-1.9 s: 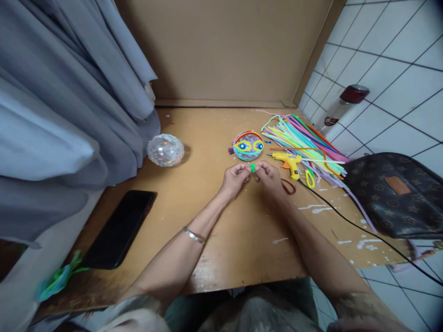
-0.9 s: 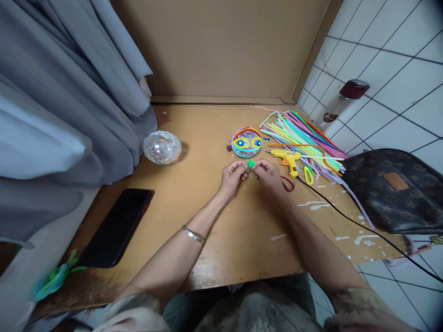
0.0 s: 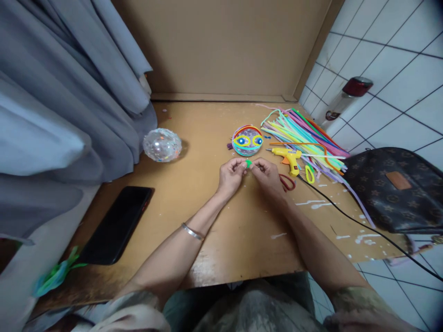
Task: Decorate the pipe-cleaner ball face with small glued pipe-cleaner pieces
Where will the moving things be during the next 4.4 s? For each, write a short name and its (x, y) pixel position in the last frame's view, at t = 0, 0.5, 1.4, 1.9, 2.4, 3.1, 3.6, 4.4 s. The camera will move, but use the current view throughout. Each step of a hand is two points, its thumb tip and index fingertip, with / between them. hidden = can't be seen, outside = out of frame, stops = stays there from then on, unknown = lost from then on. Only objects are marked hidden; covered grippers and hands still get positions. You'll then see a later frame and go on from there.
right hand: (249, 165)/(251, 172) (250, 164)/(253, 171) (249, 165)/(255, 172) (248, 166)/(253, 173) (250, 162)/(254, 169) (245, 168)/(244, 165) (249, 165)/(249, 157) (248, 165)/(245, 160)

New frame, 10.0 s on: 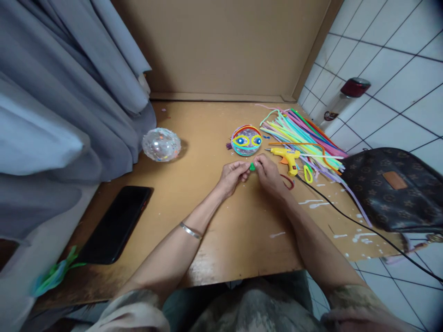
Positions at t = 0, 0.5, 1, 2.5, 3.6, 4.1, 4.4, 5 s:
left hand: (254, 165)/(248, 171) (250, 162)/(244, 166) (252, 163)/(246, 167) (250, 159)/(243, 167) (250, 157)/(243, 171) stops
right hand: (254, 162)/(254, 167) (251, 161)/(251, 166) (250, 160)/(253, 167) (248, 164)/(246, 167) (249, 165)/(246, 171) (248, 166)/(247, 173) (251, 164)/(248, 166) (248, 165)/(246, 163)

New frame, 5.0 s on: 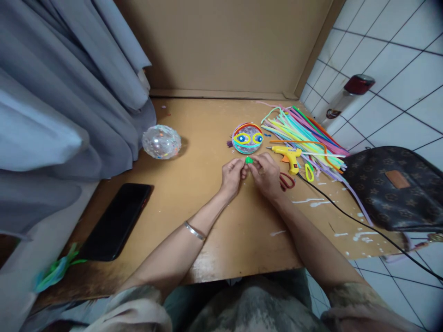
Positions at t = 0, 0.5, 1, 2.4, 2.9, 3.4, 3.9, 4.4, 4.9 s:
small green pipe-cleaner piece: (249, 160) (250, 162) (249, 160) (257, 143) (254, 139) stops
left hand: (248, 155)/(245, 168) (251, 157)/(245, 166) (249, 156)/(243, 169) (236, 139)/(230, 139) (241, 134)/(233, 127) (244, 137)/(236, 129) (245, 140)/(236, 130) stops
right hand: (249, 163)/(246, 160) (248, 163)/(245, 161) (248, 163)/(246, 161) (256, 147)/(255, 141) (253, 141)/(253, 137) (252, 141)/(251, 138) stops

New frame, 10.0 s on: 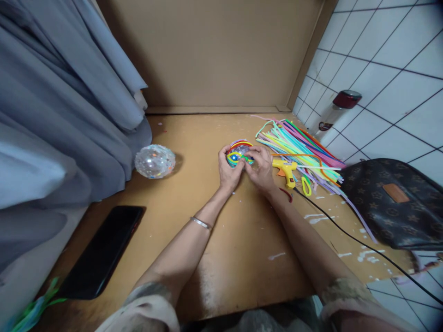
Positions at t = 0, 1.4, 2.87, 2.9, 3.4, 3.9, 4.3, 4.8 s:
right hand: (244, 161)/(243, 156) (246, 158)/(251, 147) (245, 161)/(244, 155) stops

